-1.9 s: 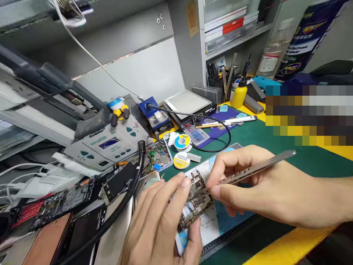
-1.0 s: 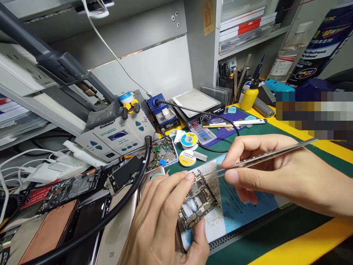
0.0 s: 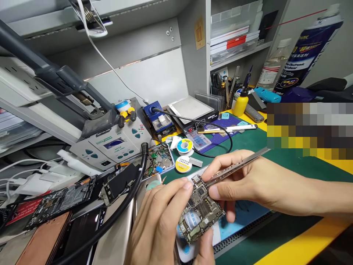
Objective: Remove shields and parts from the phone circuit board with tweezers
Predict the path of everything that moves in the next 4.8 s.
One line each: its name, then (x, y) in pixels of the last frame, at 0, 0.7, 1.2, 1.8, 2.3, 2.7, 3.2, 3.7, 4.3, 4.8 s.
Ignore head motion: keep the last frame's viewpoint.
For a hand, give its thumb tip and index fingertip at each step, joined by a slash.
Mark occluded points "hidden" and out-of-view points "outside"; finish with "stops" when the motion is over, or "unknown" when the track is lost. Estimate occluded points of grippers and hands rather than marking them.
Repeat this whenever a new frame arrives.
phone circuit board: (200, 210) (194, 209) (196, 211) (196, 212) (196, 212) (195, 212) (193, 212) (192, 212) (194, 215) (194, 219)
metal tweezers: (234, 169) (265, 185) (259, 188) (260, 187) (260, 186) (261, 186) (261, 185) (261, 185) (261, 194) (260, 222)
left hand: (192, 214)/(189, 183) (186, 214)/(186, 185) (188, 216)/(188, 186) (188, 214)/(190, 189) (187, 217)/(188, 188) (186, 217)/(188, 189) (186, 217)/(185, 189) (184, 215)/(186, 190) (191, 218)/(181, 191) (194, 213)/(186, 186)
right hand: (205, 203)/(204, 187) (211, 198)/(207, 200) (210, 201)/(210, 202) (208, 202)/(213, 203) (213, 196)/(215, 201) (213, 195)/(216, 202) (214, 193)/(217, 200) (213, 195)/(217, 202) (213, 199)/(217, 202) (220, 208)/(213, 217)

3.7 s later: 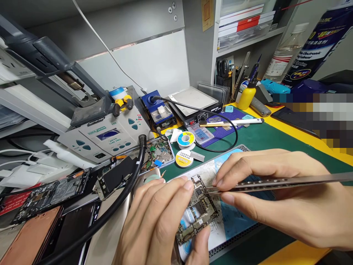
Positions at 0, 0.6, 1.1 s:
phone circuit board: (196, 210) (197, 213) (198, 218)
metal tweezers: (279, 183) (280, 194) (277, 225)
left hand: (186, 212)/(189, 186) (193, 215)/(184, 188) (196, 210)/(189, 182)
right hand: (220, 192)/(225, 200) (220, 197)/(227, 201) (228, 207)/(220, 217)

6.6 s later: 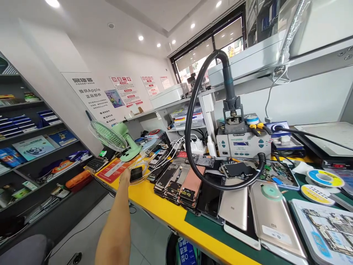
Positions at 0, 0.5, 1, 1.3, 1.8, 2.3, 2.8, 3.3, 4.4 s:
phone circuit board: (334, 230) (334, 230) (334, 230) (334, 230) (340, 231) (340, 230) (340, 230) (341, 229) (343, 230)

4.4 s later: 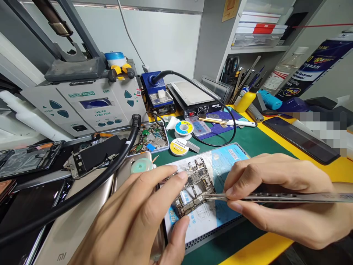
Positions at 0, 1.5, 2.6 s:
metal tweezers: (281, 197) (267, 226) (227, 232)
right hand: (230, 202)/(239, 210) (231, 217)/(225, 233) (229, 242)/(210, 241)

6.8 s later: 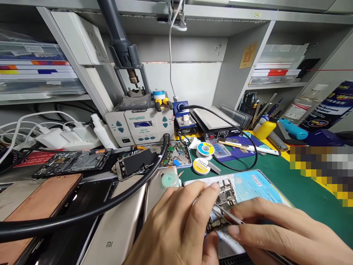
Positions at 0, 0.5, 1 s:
metal tweezers: hidden (241, 228) (305, 252)

